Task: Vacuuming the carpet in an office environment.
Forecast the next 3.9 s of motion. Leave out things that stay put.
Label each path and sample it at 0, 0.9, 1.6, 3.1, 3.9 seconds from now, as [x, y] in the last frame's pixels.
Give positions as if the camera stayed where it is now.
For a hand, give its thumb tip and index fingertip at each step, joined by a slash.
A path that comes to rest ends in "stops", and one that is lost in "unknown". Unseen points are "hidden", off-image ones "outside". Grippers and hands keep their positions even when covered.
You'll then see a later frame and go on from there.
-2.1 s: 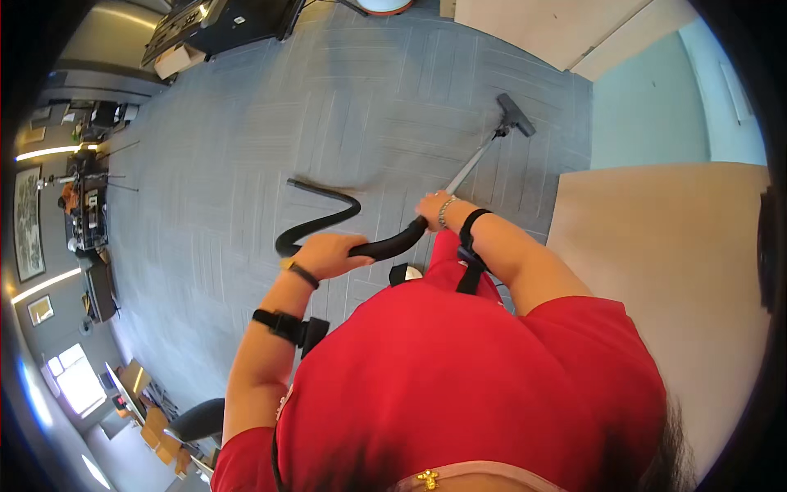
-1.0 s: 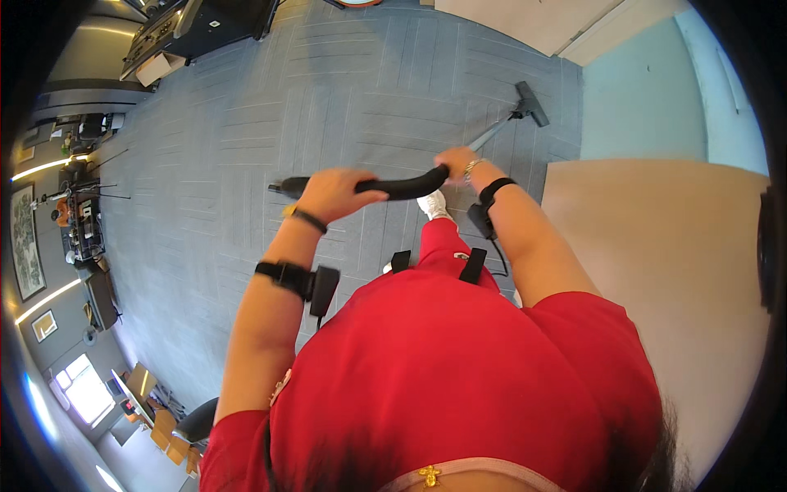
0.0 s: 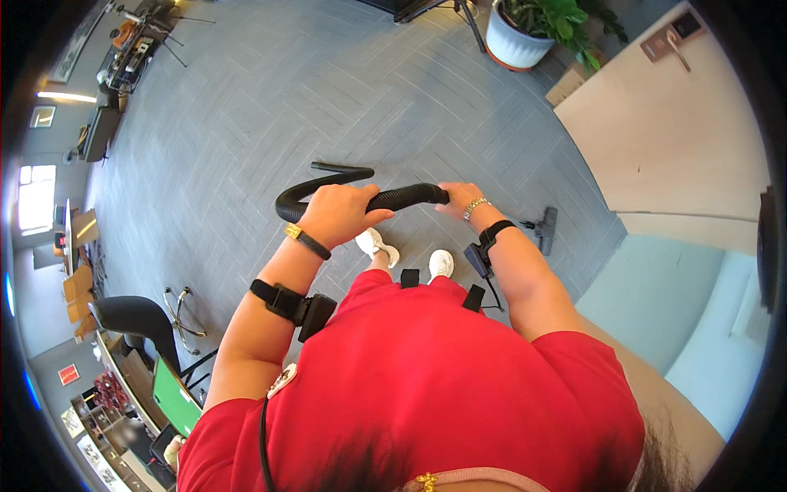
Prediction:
vacuum wand with black hose and floor head: [428, 193] [513, 206] [529, 109] [412, 111] [360, 28]
left hand: [389, 216]/[371, 204] [547, 257]/[524, 251] [545, 118]/[526, 120] [391, 127]/[372, 116] [311, 34]/[300, 35]
right hand: [437, 209]/[441, 196] [513, 199]/[503, 202] [524, 114]/[518, 114] [433, 134]/[424, 130] [376, 46]/[372, 49]

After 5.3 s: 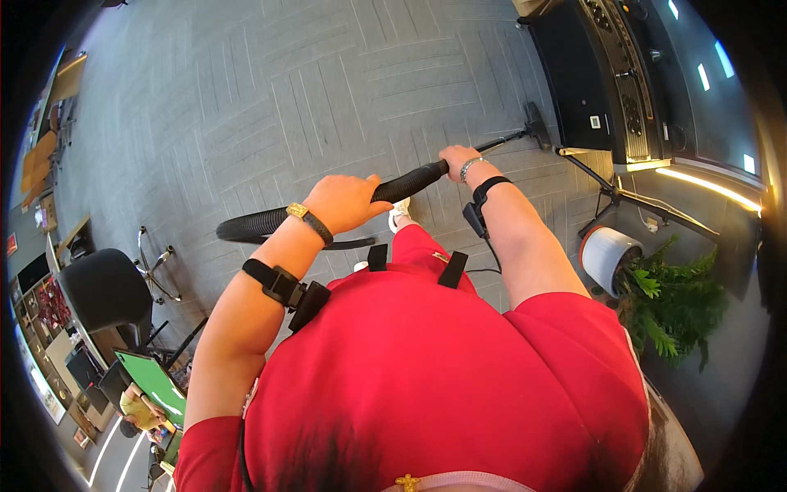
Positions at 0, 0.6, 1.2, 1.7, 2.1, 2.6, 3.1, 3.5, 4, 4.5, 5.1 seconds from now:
vacuum wand with black hose and floor head: [430, 172] [329, 208] [387, 126] [237, 143] [252, 116] [367, 23] outside [269, 2] outside outside outside
left hand: [389, 208]/[367, 194] [277, 269]/[261, 261] [331, 150]/[320, 137] [180, 182]/[174, 174] [192, 144]/[189, 139] [314, 14]/[308, 11] outside [205, 2]/outside outside outside outside
right hand: [450, 173]/[445, 166] [356, 209]/[346, 205] [401, 142]/[407, 125] [262, 159]/[265, 148] [280, 132]/[282, 125] [383, 50]/[390, 45] [380, 17]/[384, 13] [285, 30]/[289, 27] [367, 9]/[369, 5] outside outside

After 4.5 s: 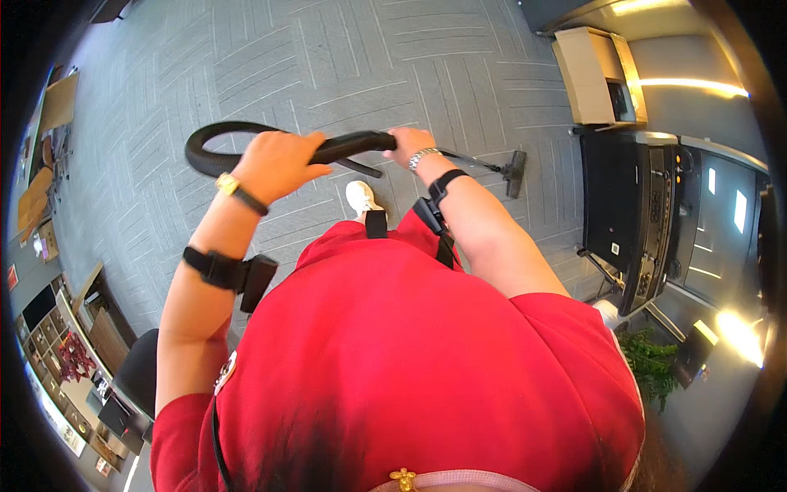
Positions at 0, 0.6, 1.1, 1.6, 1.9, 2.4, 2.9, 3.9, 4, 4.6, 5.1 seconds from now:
vacuum wand with black hose and floor head: [375, 140] [341, 115] [490, 63] outside [362, 59] [314, 98] [432, 22] [295, 150] [279, 182] [384, 78] [451, 62]
left hand: [326, 169]/[315, 148] [286, 138]/[274, 129] [463, 46]/[461, 32] outside [323, 73]/[306, 63] [255, 129]/[242, 123] [398, 16]/[390, 11] [228, 207]/[223, 188] [218, 250]/[212, 236] [322, 87]/[319, 79] [407, 54]/[409, 45]
right hand: [385, 155]/[390, 143] [361, 135]/[357, 126] [486, 88]/[493, 85] [432, 17]/[432, 11] [383, 75]/[375, 76] [332, 124]/[327, 117] [447, 39]/[436, 35] [322, 158]/[315, 149] [307, 184]/[299, 178] [400, 92]/[394, 83] [464, 73]/[457, 64]

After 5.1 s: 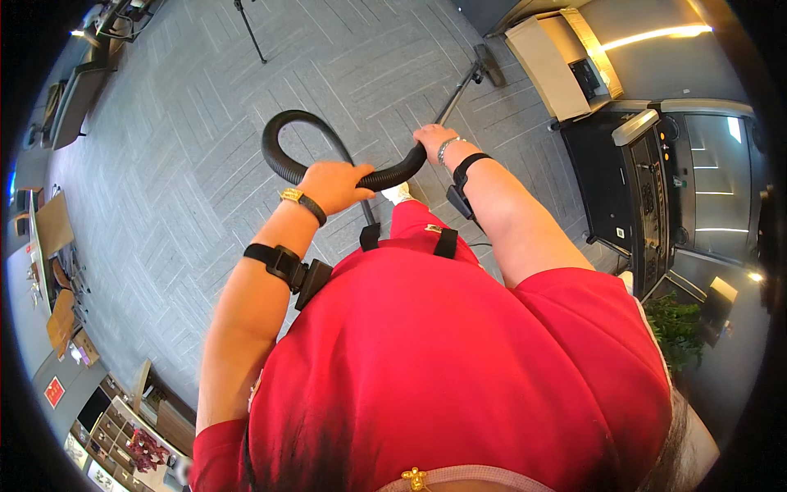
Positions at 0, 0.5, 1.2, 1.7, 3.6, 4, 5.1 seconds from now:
vacuum wand with black hose and floor head: [414, 159] [333, 267] [331, 287] [444, 174] [460, 232] [493, 199] [346, 375]
left hand: [371, 193]/[370, 174] [298, 326]/[289, 313] [301, 351]/[296, 343] [423, 217]/[407, 204] [439, 282]/[427, 277] [479, 238]/[463, 231] [358, 436]/[346, 429]
right hand: [430, 151]/[420, 141] [354, 258]/[344, 248] [351, 279]/[342, 268] [448, 167]/[440, 158] [464, 225]/[457, 216] [495, 193]/[489, 186] [359, 344]/[354, 345]

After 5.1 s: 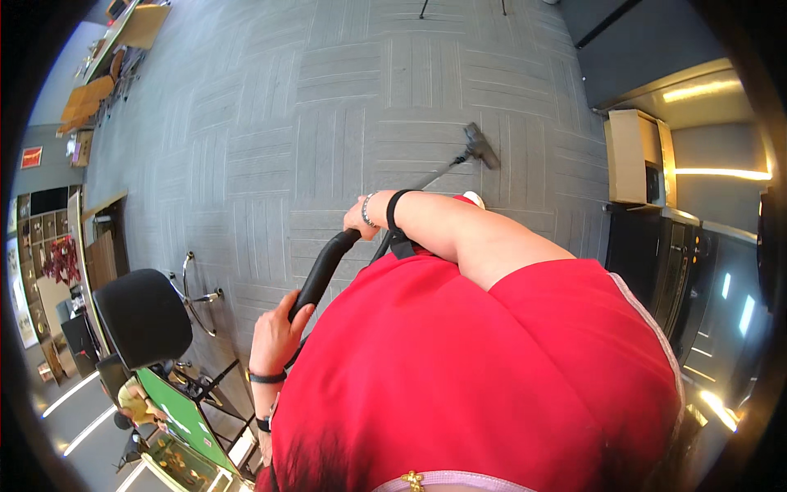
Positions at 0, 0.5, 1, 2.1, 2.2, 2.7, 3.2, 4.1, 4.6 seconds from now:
vacuum wand with black hose and floor head: [344, 241] [378, 185] [497, 98] [384, 63] [390, 64] [383, 46] [302, 57] [374, 28] [402, 7]
left hand: [311, 306]/[300, 293] [349, 229]/[339, 227] [482, 96]/[467, 92] [331, 57]/[328, 67] [340, 55]/[336, 62] [341, 39]/[339, 39] [266, 66]/[261, 66] [344, 23]/[337, 30] outside
right hand: [372, 233]/[363, 234] [400, 178]/[393, 183] [497, 108]/[489, 99] [398, 86]/[399, 77] [405, 86]/[405, 76] [399, 66]/[398, 58] [326, 69]/[319, 72] [392, 46]/[385, 44] [415, 27]/[408, 25]

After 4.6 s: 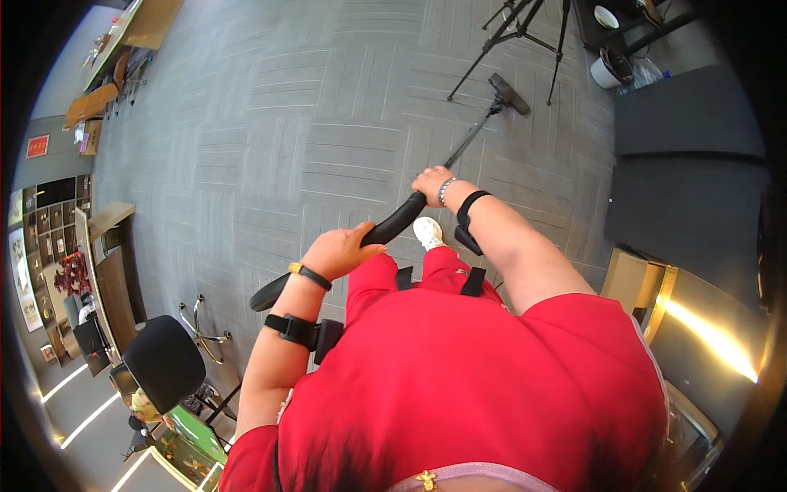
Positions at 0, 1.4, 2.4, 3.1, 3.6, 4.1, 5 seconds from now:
vacuum wand with black hose and floor head: [413, 205] [401, 265] [396, 328] [525, 261] [462, 341] [538, 246] [492, 290]
left hand: [380, 247]/[370, 234] [363, 311]/[354, 297] [358, 373]/[354, 355] [512, 302]/[498, 293] [440, 384]/[426, 365] [524, 283]/[508, 268] [467, 329]/[446, 315]
right hand: [428, 207]/[421, 198] [415, 258]/[411, 246] [408, 313]/[406, 301] [521, 248]/[515, 238] [470, 333]/[459, 325] [537, 237]/[529, 232] [496, 291]/[486, 278]

